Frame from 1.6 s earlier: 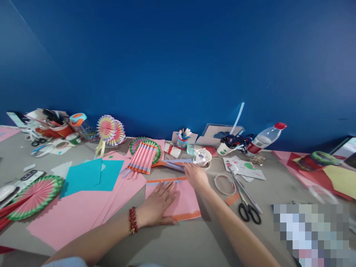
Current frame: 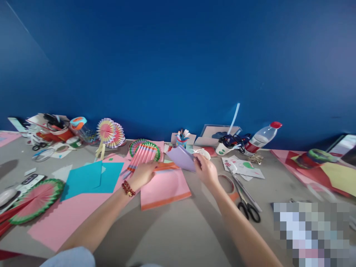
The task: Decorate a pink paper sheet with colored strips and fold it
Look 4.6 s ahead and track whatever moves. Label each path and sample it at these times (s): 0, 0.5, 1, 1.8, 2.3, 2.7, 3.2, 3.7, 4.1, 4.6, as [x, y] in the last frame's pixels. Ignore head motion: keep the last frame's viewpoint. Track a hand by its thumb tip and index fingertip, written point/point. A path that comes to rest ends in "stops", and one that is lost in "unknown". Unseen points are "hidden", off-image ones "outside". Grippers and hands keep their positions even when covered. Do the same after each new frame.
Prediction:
pink paper sheet with orange borders: [165, 187] [161, 182] stops
lavender paper sheet: [182, 158] [191, 188] [189, 202] [165, 230] [164, 228] stops
slim craft knife: [246, 193] [246, 193] [246, 193] [244, 192] [208, 205] [200, 215] [200, 219] stops
bunch of orange paper strips: [165, 166] [172, 162] stops
left hand: [152, 172]/[158, 169] [169, 177]/[169, 171] [184, 200]/[188, 202] [169, 210]/[177, 205] [173, 249]/[179, 214] [172, 253]/[176, 211] unknown
right hand: [196, 160]/[192, 157] [206, 196]/[202, 188] [191, 221]/[187, 206] [249, 190]/[249, 191] [219, 216]/[211, 206] [210, 221]/[203, 214] [210, 225]/[202, 217] [212, 226]/[201, 217] stops

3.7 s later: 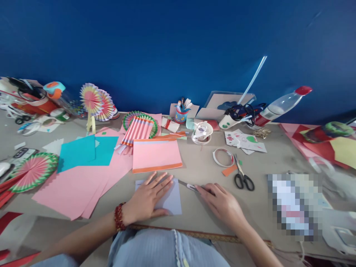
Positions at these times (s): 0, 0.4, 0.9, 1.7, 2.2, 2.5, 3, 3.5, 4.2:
slim craft knife: [196, 189] [196, 188] [195, 188] [191, 190] [197, 188] [194, 188] [193, 190] [192, 189] [186, 190]
right hand: [207, 194]/[197, 186] [207, 192]/[196, 185] [207, 194]/[195, 187] [203, 194]/[191, 187] [208, 193]/[198, 186] [205, 194]/[196, 187] [203, 195]/[194, 187] [201, 194]/[192, 187] [195, 194]/[187, 187]

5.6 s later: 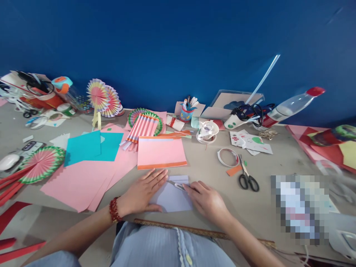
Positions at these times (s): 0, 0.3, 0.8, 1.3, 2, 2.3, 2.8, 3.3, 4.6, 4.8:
lavender paper sheet: [170, 194] [173, 192] [178, 192] stops
slim craft knife: [185, 188] [187, 186] [192, 186] [189, 186] [184, 186] [184, 186] [180, 186] [180, 187] [179, 187] [177, 187]
right hand: [193, 193]/[185, 186] [196, 191]/[188, 185] [202, 191]/[193, 185] [196, 191]/[188, 184] [192, 190]/[184, 183] [191, 191]/[183, 184] [187, 192]/[179, 185] [188, 192]/[180, 185] [188, 192]/[179, 185] [185, 192]/[177, 185]

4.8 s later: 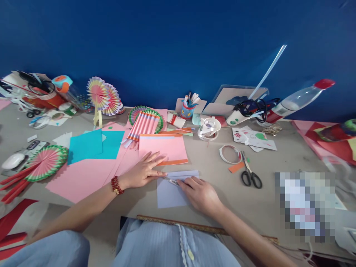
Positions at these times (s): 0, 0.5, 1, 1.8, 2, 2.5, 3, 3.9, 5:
lavender paper sheet: [178, 190] [178, 190] [179, 190] [179, 191] [179, 191] [179, 189] [164, 184] [182, 196] [177, 180]
slim craft knife: [179, 184] [178, 184] [177, 186] [206, 166] [195, 169] [206, 176] [203, 198] [211, 183] [218, 201]
narrow lavender paper strip: hidden hidden hidden [179, 172] [180, 171] [190, 170] stops
left hand: [158, 175]/[169, 176] [153, 172]/[169, 176] [154, 172]/[168, 176] [160, 170]/[160, 170] [161, 166]/[164, 166] [166, 169]/[171, 164] [163, 159]/[174, 161] [182, 221]/[182, 202] [184, 222]/[194, 192]
right hand: [188, 189]/[179, 182] [186, 188]/[177, 182] [185, 191]/[176, 184] [205, 177]/[206, 167] [198, 175]/[196, 171] [205, 182]/[206, 184] [203, 205]/[196, 206] [214, 190]/[210, 181] [229, 208]/[218, 199]

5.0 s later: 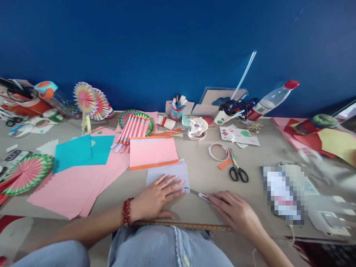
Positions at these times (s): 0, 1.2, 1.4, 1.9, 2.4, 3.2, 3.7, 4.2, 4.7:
slim craft knife: [207, 198] [204, 199] [204, 199] [201, 200] [200, 200] [192, 200] [191, 200] [183, 201] [182, 201]
right hand: [218, 204]/[208, 196] [217, 203]/[205, 198] [215, 203]/[204, 198] [211, 203]/[200, 198] [211, 203]/[200, 198] [200, 204]/[193, 199] [199, 204]/[191, 199] [189, 204]/[183, 200] [189, 204]/[182, 199]

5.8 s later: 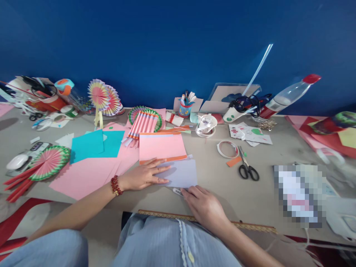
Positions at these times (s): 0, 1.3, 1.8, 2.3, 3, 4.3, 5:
lavender paper sheet: [177, 174] [178, 175] [176, 176] [176, 176] [177, 173] [192, 169] [189, 160]
slim craft knife: [182, 194] [172, 194] [216, 174] [220, 169] [226, 167] stops
narrow lavender paper strip: [183, 158] [183, 158] [183, 158] [183, 158] [179, 160] hidden [180, 180]
narrow lavender paper strip: hidden hidden hidden hidden [182, 185] [182, 183] [173, 179]
left hand: [156, 181]/[170, 182] [153, 182]/[169, 184] [156, 185]/[165, 183] [155, 185]/[166, 181] [158, 193]/[168, 182] [182, 195]/[188, 174] [155, 203]/[167, 185]
right hand: [189, 197]/[183, 193] [177, 196]/[172, 192] [220, 181]/[215, 170] [210, 173]/[207, 164] [184, 154]/[175, 146] [212, 191]/[205, 182] [197, 176]/[195, 159]

